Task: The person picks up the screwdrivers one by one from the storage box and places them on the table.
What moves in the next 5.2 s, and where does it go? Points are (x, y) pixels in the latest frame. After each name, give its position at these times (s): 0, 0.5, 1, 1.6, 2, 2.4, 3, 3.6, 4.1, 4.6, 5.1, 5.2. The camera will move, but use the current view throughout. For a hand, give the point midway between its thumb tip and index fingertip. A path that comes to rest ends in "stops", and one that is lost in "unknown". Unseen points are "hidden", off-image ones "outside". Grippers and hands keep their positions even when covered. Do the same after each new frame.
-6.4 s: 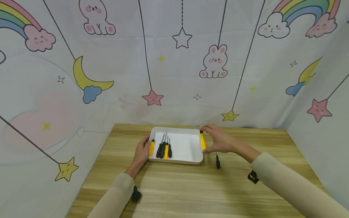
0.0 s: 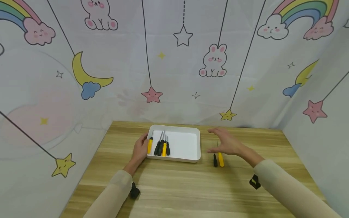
right hand: (204, 140) (200, 138) (195, 138) (187, 136) (182, 135) (179, 136) (174, 138) (169, 144) (167, 146) (165, 147) stops

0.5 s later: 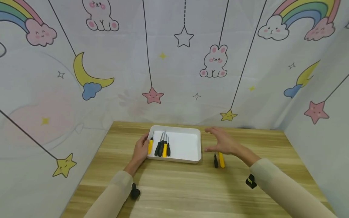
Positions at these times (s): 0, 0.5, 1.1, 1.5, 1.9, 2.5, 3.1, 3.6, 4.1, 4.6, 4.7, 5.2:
right hand: (201, 139) (196, 139) (187, 137) (183, 136) (179, 136) (175, 139) (169, 144) (167, 146) (165, 148) stops

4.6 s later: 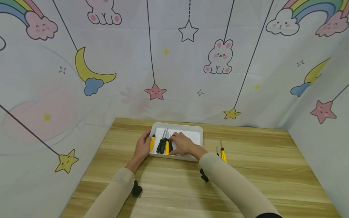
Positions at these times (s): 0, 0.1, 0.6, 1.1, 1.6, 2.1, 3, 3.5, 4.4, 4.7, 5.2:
small black screwdriver: (171, 146) (171, 146) (170, 146) (170, 146) (172, 145) (176, 146) (176, 146) (177, 145) (185, 143) (187, 141) (187, 147)
right hand: (166, 146) (166, 146) (166, 146) (166, 147) (168, 146) (172, 147) (172, 147) (173, 146) (181, 143) (183, 141) (184, 145)

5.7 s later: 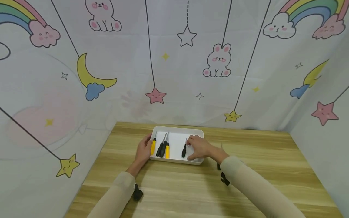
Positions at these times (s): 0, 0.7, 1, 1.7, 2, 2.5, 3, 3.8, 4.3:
small black screwdriver: (184, 150) (187, 150) (187, 151) (186, 148) (188, 145) (188, 146) (191, 145) (199, 144) (205, 144)
right hand: (184, 151) (182, 152) (182, 152) (182, 149) (184, 146) (184, 147) (187, 146) (194, 146) (200, 146)

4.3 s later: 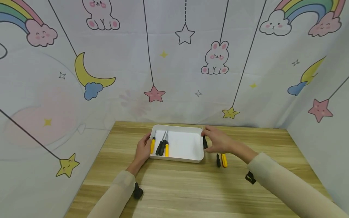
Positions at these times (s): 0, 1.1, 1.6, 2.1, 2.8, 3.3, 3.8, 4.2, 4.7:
small black screwdriver: (204, 141) (208, 149) (208, 153) (209, 157) (210, 158) (206, 152) stops
right hand: (200, 143) (204, 150) (205, 154) (206, 158) (205, 157) (203, 148) (194, 144) (185, 144) (177, 140)

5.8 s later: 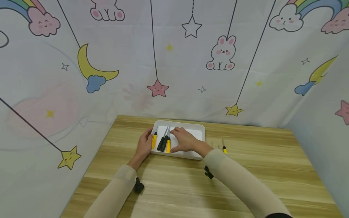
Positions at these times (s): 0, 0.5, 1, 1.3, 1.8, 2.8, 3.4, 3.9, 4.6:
slim yellow-handled screwdriver: (168, 144) (168, 144) (169, 144) (167, 144) (167, 143) (168, 144) (169, 142) (173, 140) (179, 138)
right hand: (167, 141) (165, 142) (165, 144) (165, 144) (164, 145) (166, 146) (165, 142) (168, 142) (175, 141)

